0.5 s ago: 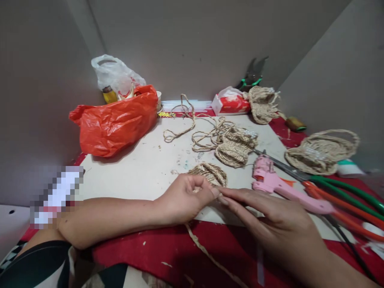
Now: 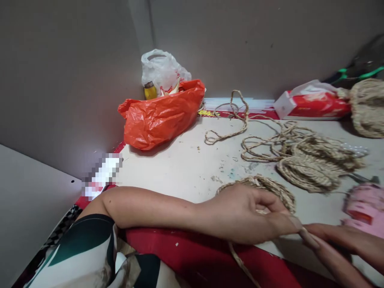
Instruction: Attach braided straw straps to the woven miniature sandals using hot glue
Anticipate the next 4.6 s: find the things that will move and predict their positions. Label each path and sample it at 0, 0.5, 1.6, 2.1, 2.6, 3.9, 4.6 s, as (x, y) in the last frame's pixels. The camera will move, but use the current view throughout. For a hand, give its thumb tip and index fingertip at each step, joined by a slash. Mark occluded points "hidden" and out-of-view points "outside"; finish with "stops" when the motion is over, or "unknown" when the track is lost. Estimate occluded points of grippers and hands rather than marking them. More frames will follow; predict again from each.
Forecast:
pink hot glue gun: (368, 213) (368, 213) outside outside outside hidden (334, 216)
long braided straw strap: (236, 257) (266, 270) outside (270, 270) (268, 258) (254, 231) (254, 230)
left hand: (302, 231)/(284, 228) (308, 225)/(313, 238) (323, 207)/(285, 202) (296, 189)/(277, 190) (289, 178)/(275, 183) (261, 157)/(254, 162) (258, 155)/(254, 160)

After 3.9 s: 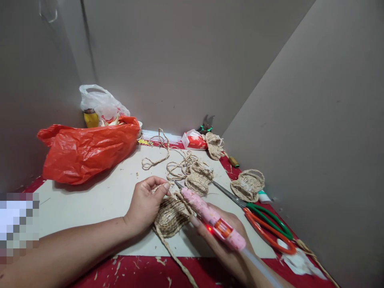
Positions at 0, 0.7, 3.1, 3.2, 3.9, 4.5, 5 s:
pink hot glue gun: hidden (203, 216) (248, 233) (245, 236) (247, 221) (248, 209) (248, 209)
long braided straw strap: (169, 249) (168, 247) (174, 252) (177, 252) (182, 252) (179, 249) (180, 243)
left hand: (170, 184)/(168, 187) (168, 183)/(167, 186) (166, 183)/(166, 186) (166, 184)/(166, 187) (171, 186)/(170, 188) (173, 189)/(171, 191) (179, 180)/(174, 183)

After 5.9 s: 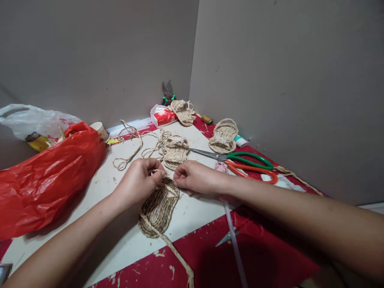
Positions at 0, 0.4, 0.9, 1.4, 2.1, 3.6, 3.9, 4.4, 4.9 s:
woven straw miniature sandal: (159, 208) (159, 208) (158, 216) (155, 220) (153, 227) (161, 208) (159, 200) (159, 199) (161, 195)
long braided straw strap: (162, 237) (159, 241) (158, 251) (157, 251) (156, 255) (157, 253) (154, 247) (146, 246) (145, 251)
left hand: (164, 174)/(165, 178) (160, 177)/(162, 181) (157, 187)/(161, 190) (158, 188)/(159, 195) (159, 193)/(160, 201) (156, 201)/(160, 198) (148, 200)/(151, 198) (139, 195)/(152, 193) (144, 197)/(151, 191)
right hand: (179, 186)/(179, 187) (170, 183)/(171, 182) (168, 187)/(168, 186) (169, 195)/(167, 191) (165, 200)/(166, 195) (171, 189)/(174, 184) (175, 181)/(179, 178) (177, 179)/(181, 175) (180, 177)/(183, 172)

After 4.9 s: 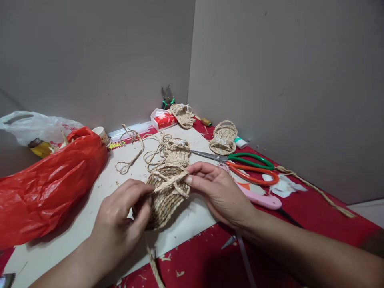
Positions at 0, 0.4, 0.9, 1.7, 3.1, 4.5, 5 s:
long braided straw strap: (151, 254) (162, 221) (164, 220) (159, 221) (160, 224) (161, 224) (165, 225)
left hand: (148, 199)/(155, 194) (150, 192)/(143, 190) (151, 191)/(149, 194) (151, 191)/(141, 188) (150, 193)/(147, 191) (149, 193)/(147, 191) (151, 196)/(148, 194)

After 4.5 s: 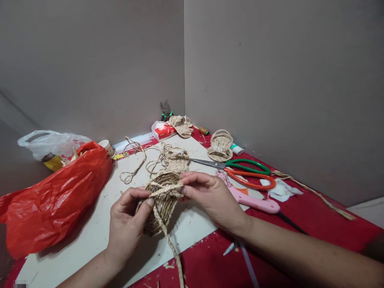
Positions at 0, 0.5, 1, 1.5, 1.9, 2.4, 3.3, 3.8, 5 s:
woven straw miniature sandal: (161, 204) (162, 206) (165, 205) (168, 208) (170, 216) (179, 229) (178, 254) (176, 259) (176, 257)
long braided straw strap: (163, 228) (167, 229) (171, 231) (176, 231) (175, 236) (166, 238) (163, 260) (160, 270) (160, 268)
left hand: (152, 200)/(150, 197) (153, 203)/(151, 200) (154, 203)/(153, 200) (161, 205)/(150, 183) (161, 210)/(158, 187) (162, 227)/(165, 190) (169, 215)/(168, 216) (167, 218)/(167, 220) (169, 216)/(165, 212)
right hand: (179, 190)/(181, 186) (178, 190)/(186, 183) (177, 189)/(176, 193) (178, 188)/(180, 193) (180, 189)/(178, 196) (181, 194)/(187, 201) (173, 222)/(177, 224) (171, 224)/(171, 222) (174, 224)/(173, 223)

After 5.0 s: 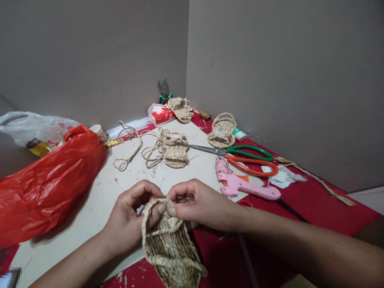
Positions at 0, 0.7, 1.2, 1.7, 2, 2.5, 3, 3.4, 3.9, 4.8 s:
woven straw miniature sandal: (172, 248) (171, 247) (172, 244) (169, 245) (174, 245) (174, 240) (173, 243) (167, 237) (172, 242) (161, 229)
long braided straw strap: (155, 259) (158, 265) (158, 260) (159, 262) (165, 259) (162, 257) (167, 256) (157, 249) (161, 260) (156, 234)
left hand: (165, 206)/(161, 201) (164, 211)/(162, 207) (166, 207)/(165, 203) (166, 207)/(162, 210) (167, 208)/(165, 210) (173, 210)/(163, 207) (169, 203)/(159, 207) (164, 201)/(153, 202) (168, 209)/(159, 208) (162, 197)/(151, 195)
right hand: (170, 214)/(170, 213) (169, 216)/(169, 215) (169, 215)/(172, 214) (169, 217)/(168, 215) (172, 218)/(175, 213) (175, 212)/(173, 211) (172, 213)/(167, 213) (172, 222)/(159, 206) (171, 212)/(172, 210) (179, 198)/(168, 184)

